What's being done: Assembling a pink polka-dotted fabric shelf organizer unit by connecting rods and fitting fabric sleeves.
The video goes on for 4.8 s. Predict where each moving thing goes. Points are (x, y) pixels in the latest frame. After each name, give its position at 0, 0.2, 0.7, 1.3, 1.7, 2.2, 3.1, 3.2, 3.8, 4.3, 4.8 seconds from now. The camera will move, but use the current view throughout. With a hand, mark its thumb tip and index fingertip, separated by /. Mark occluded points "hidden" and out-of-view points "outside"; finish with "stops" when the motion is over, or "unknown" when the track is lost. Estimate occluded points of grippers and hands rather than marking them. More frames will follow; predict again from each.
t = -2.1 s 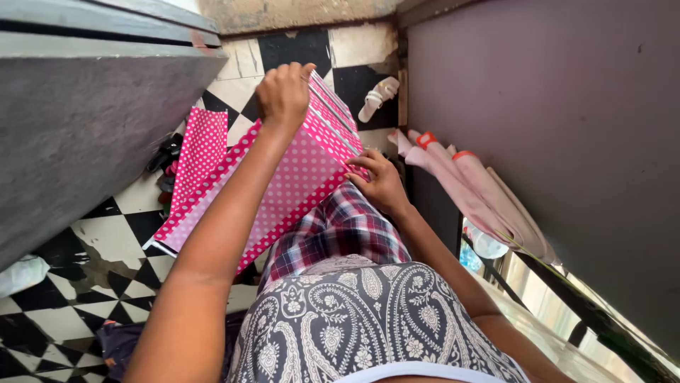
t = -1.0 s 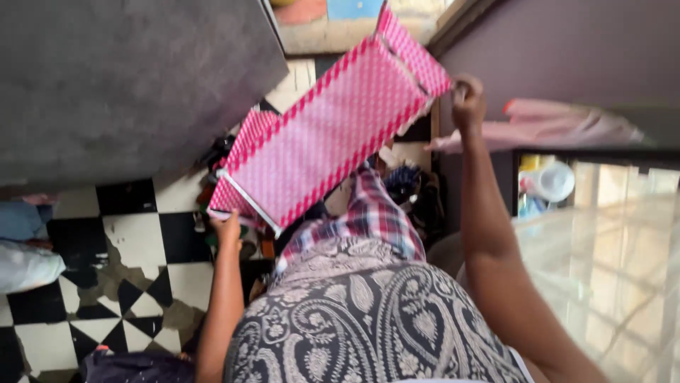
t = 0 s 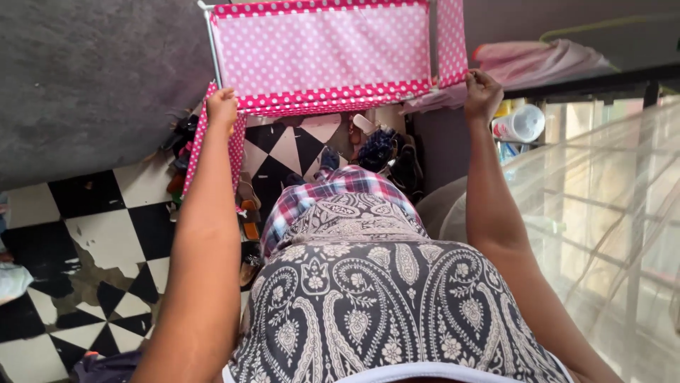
pink polka-dot multi-tier shelf rack: (327, 55) (332, 59) (332, 87) stops
pink polka-dot shelf panel with side flap: (200, 144) (200, 144) (200, 144) (200, 144) (194, 149) (183, 143) (187, 113) (201, 96) outside outside outside
left hand: (235, 99)/(233, 86) (216, 118)/(216, 113) (194, 209)/(197, 209) (162, 180)/(157, 177) (158, 175)/(132, 172) (159, 187)/(155, 182) (175, 250)/(168, 255) (188, 247)/(183, 250) (260, 94)/(254, 100) (251, 54)/(248, 63) (273, 76)/(263, 59)
right hand: (467, 72)/(470, 69) (464, 99)/(475, 95) (345, 196)/(345, 203) (335, 274)/(334, 277) (367, 300)/(368, 304) (343, 271)/(345, 275) (322, 221)/(323, 219) (329, 210)/(329, 208) (375, 137)/(369, 138) (384, 61)/(380, 56) (245, 28)/(269, 1)

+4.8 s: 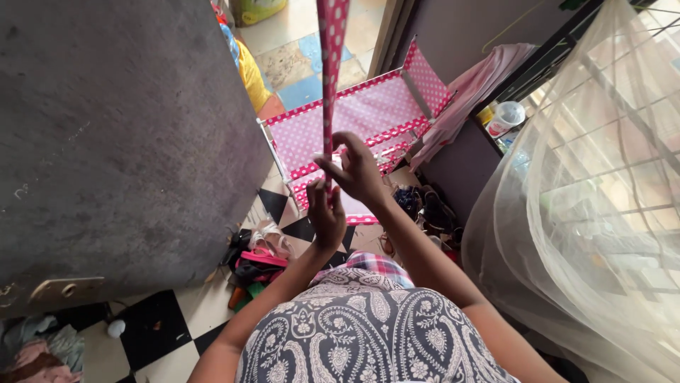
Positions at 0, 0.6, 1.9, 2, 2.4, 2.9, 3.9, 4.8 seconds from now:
pink polka-dot shelf panel with side flap: (330, 96) (348, 110) (310, 155) (351, 171) (426, 188) (437, 160) (347, 141) (362, 163)
left hand: (336, 187)/(326, 179) (330, 202)/(322, 196) (245, 206)/(253, 206) (241, 204)/(251, 206) (263, 206)/(289, 206) (284, 208)/(291, 200) (252, 212)/(257, 203) (266, 204)/(271, 197)
right hand: (317, 161)/(328, 140) (366, 151)/(368, 143) (381, 160)/(380, 157) (387, 158)/(386, 154) (397, 143)/(393, 138) (456, 153)/(444, 150) (450, 132)/(437, 132) (439, 147)/(439, 154)

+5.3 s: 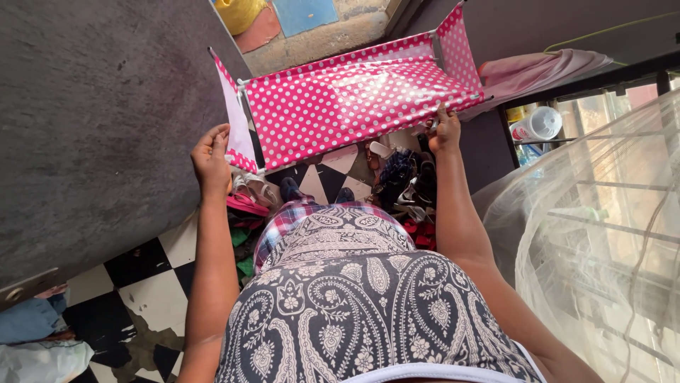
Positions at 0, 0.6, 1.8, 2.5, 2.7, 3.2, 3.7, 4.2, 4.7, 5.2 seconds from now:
pink polka-dot shelf panel with side flap: (345, 109) (348, 98) (382, 130) (404, 82) (376, 91) (382, 106) (393, 105) (401, 96) (400, 100) (413, 102)
small white plastic connector: (433, 124) hidden hidden hidden hidden (427, 150) (446, 148) (456, 140) (452, 135) (462, 142)
left hand: (219, 134)/(228, 127) (209, 122)/(218, 111) (200, 108)/(215, 98) (202, 76)/(223, 89) (204, 74)/(226, 81) (237, 87)/(244, 98) (247, 97)/(255, 102) (258, 100)/(266, 99) (248, 92)/(259, 96) (246, 84)/(249, 87)
right hand: (443, 102)/(440, 108) (461, 76)/(459, 82) (451, 109)/(435, 97) (445, 99)/(443, 105) (440, 102)/(439, 111) (439, 126)/(436, 134) (457, 121)/(456, 128) (465, 115)/(461, 120) (462, 109)/(458, 113) (470, 118)/(469, 122)

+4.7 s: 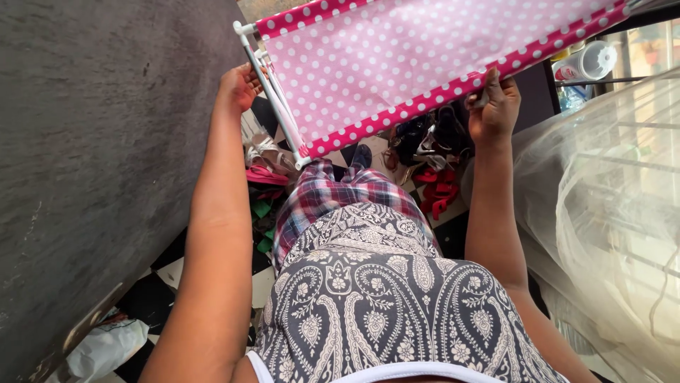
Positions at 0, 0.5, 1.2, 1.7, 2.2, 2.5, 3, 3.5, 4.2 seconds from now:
pink polka-dot shelf panel with side flap: (420, 59) (434, 60) (425, 58) (416, 72) (409, 75) (385, 80) (374, 90) (346, 84) (344, 72)
small white plastic connector: (482, 99) (490, 102) (496, 95) (473, 111) (470, 111) (471, 110) (467, 115) (459, 97) (439, 83)
left hand: (247, 62)/(260, 64) (244, 52)/(248, 55) (229, 32)/(248, 41) (228, 45)/(237, 46) (217, 40)/(230, 39) (219, 39)/(231, 40) (222, 65)/(231, 66) (216, 71)/(222, 72) (171, 54)/(185, 50)
right hand: (495, 68)/(490, 73) (501, 74)/(500, 78) (509, 61)/(506, 67) (486, 82)/(483, 83) (483, 83)/(481, 83) (485, 81)/(479, 86) (482, 88)/(474, 86) (475, 70)/(468, 72) (454, 51)/(447, 58)

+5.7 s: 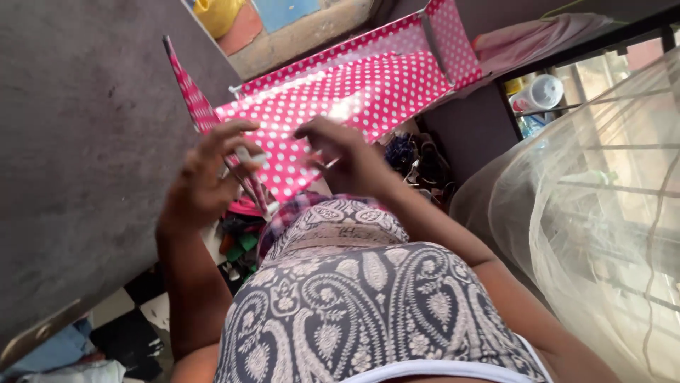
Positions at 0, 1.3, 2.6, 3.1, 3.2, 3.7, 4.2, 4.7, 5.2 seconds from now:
pink polka-dot shelf panel with side flap: (324, 112) (317, 114) (318, 143) (310, 139) (313, 140) (320, 146) (320, 143) (323, 140) (329, 134)
small white plastic connector: hidden (294, 174) (303, 184) (304, 167) (304, 171) (308, 185) (313, 181) (314, 176) (315, 170)
left hand: (261, 167)/(254, 127) (289, 185)/(278, 178) (288, 196)/(281, 179) (295, 190)/(276, 179) (298, 183)/(277, 186) (298, 197)/(284, 214) (306, 202)/(290, 212) (309, 198)/(291, 205) (311, 194)/(293, 202)
right hand: (297, 158)/(293, 136) (285, 191)/(283, 175) (291, 195)/(292, 177) (297, 177)/(285, 163) (290, 185)/(282, 169) (291, 197)/(293, 184) (297, 192)/(303, 180) (296, 189)/(305, 176) (299, 182)/(304, 169)

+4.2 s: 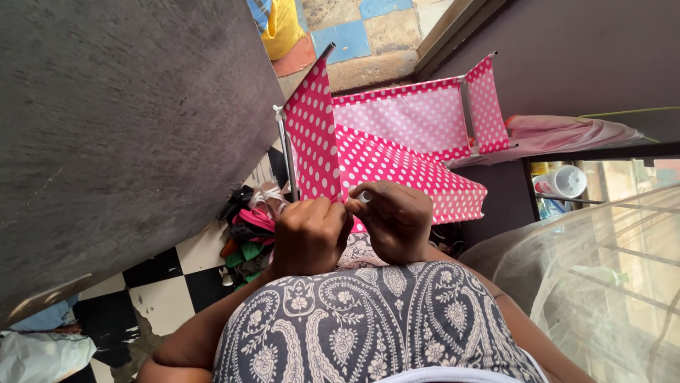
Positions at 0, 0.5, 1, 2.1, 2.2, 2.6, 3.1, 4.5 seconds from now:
pink polka-dot shelf panel with side flap: (377, 167) (380, 164) (388, 161) (392, 148) (395, 151) (373, 149) (380, 167) (378, 161)
small white plastic connector: (364, 197) (367, 193) (370, 188) (370, 183) (369, 176) (368, 179) (383, 211) (387, 195)
left hand: (349, 217)/(334, 222) (354, 213)/(336, 216) (357, 210)/(339, 213) (363, 206)/(343, 206) (368, 200)/(344, 203) (362, 189)/(328, 205) (370, 217)/(346, 227) (368, 213)/(346, 218)
right hand: (349, 203)/(356, 195) (349, 201)/(359, 191) (354, 195)/(361, 184) (355, 190)/(362, 178) (356, 189)/(361, 174) (352, 191)/(358, 177) (364, 221)/(366, 210) (372, 201)/(377, 193)

